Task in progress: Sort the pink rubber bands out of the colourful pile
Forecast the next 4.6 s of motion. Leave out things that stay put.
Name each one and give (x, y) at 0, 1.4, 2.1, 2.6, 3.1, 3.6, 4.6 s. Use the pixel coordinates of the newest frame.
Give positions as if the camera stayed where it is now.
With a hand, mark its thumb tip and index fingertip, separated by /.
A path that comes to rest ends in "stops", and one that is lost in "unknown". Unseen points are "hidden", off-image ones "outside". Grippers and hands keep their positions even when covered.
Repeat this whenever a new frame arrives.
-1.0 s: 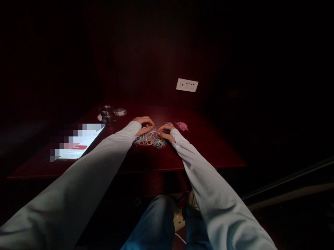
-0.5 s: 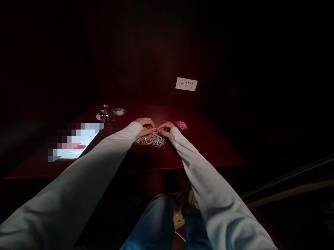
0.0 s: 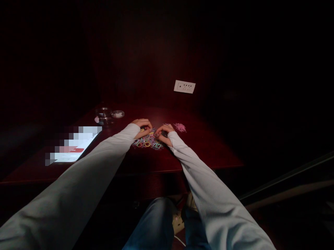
pink rubber band: hidden hidden (155, 134) (156, 131) (159, 130) (171, 126) hidden
right hand: (156, 135)/(155, 136) (152, 137)/(155, 138) (151, 136)/(155, 137) (154, 130)/(156, 133) (155, 128)/(157, 132) (171, 124)/(172, 127) (162, 131)/(155, 123)

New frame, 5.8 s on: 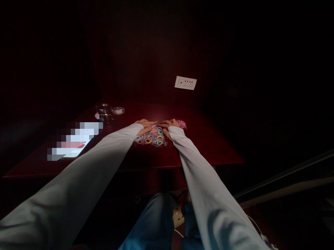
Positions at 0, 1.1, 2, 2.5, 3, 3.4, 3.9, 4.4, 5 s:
pink rubber band: hidden (161, 122) (172, 118) (171, 121) hidden hidden hidden hidden hidden
left hand: (154, 126)/(158, 124) (152, 119)/(161, 124) (150, 116)/(154, 122) (150, 116)/(154, 123) (153, 122)/(153, 125) (155, 127)/(154, 133) (152, 120)/(153, 126) (154, 123)/(153, 130) (153, 123)/(153, 127)
right hand: (162, 128)/(156, 123) (161, 122)/(160, 123) (173, 117)/(172, 119) (172, 118)/(171, 121) (180, 115)/(171, 122) (167, 117)/(161, 129) (164, 121)/(158, 126) (163, 122)/(158, 131) (165, 121)/(158, 124)

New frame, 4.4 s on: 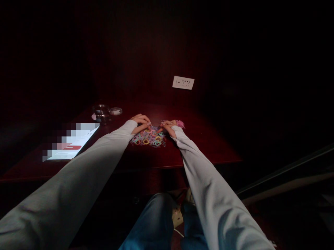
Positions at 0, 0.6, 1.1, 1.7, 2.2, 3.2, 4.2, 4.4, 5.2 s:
right hand: (161, 122)/(156, 131) (163, 121)/(156, 125) (160, 123)/(156, 129) (158, 126)/(158, 131) (159, 125)/(157, 128) (160, 123)/(157, 126) (159, 124)/(154, 124) stops

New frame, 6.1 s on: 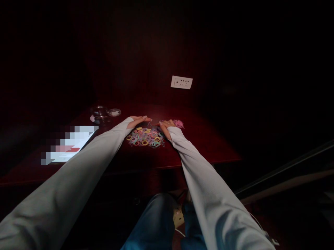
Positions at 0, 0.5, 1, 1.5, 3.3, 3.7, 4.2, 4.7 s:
pink rubber band: (150, 123) (151, 120) (155, 120) (155, 122) (162, 118) (165, 120) hidden hidden
left hand: (148, 115)/(152, 121) (145, 109)/(153, 116) (148, 113)/(157, 119) (150, 115)/(159, 120) (147, 119)/(148, 118) (147, 117)/(152, 122) (149, 120)/(154, 125) (142, 111)/(148, 122)

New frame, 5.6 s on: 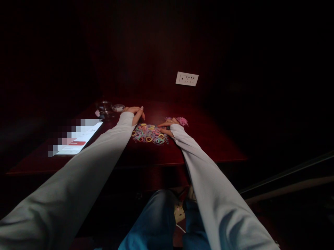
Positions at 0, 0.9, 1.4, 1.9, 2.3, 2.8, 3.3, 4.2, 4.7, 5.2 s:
pink rubber band: hidden hidden hidden hidden (152, 120) (152, 118) (152, 118) (161, 115) (157, 118) (153, 118)
left hand: (143, 107)/(144, 119) (142, 125)/(134, 125) (142, 115)/(136, 121) (146, 113)/(145, 117) (151, 117)/(150, 121) (150, 117)/(149, 121) (151, 118)/(151, 123) (151, 116)/(150, 123) (150, 115)/(148, 121) (151, 118)/(149, 123)
right hand: (156, 129)/(157, 128) (162, 120)/(159, 125) (163, 119)/(160, 125) (154, 116)/(154, 121) (158, 111)/(153, 116) (152, 116)/(151, 120) (153, 116)/(152, 119) (162, 110)/(157, 120) (155, 117)/(154, 123) (153, 117)/(153, 123)

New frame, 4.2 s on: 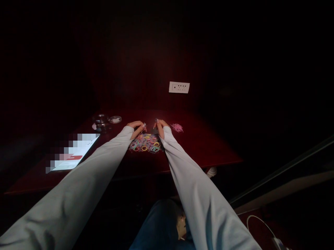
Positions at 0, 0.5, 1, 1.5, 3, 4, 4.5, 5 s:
pink rubber band: (155, 123) (152, 126) (147, 126) (178, 119) (173, 122) hidden hidden hidden
pink rubber band: hidden hidden hidden hidden hidden hidden (150, 137) (145, 127)
left hand: (145, 125)/(145, 131) (144, 124)/(143, 130) (145, 126)/(145, 131) (146, 129)/(144, 131) (145, 125)/(144, 133) (139, 115)/(142, 126) (150, 136)/(153, 141) (146, 126)/(148, 133)
right hand: (156, 118)/(152, 128) (150, 125)/(149, 132) (147, 125)/(148, 131) (180, 115)/(175, 120) (172, 120)/(169, 128) (162, 122)/(159, 129) (159, 126)/(158, 131) (159, 135)/(158, 135)

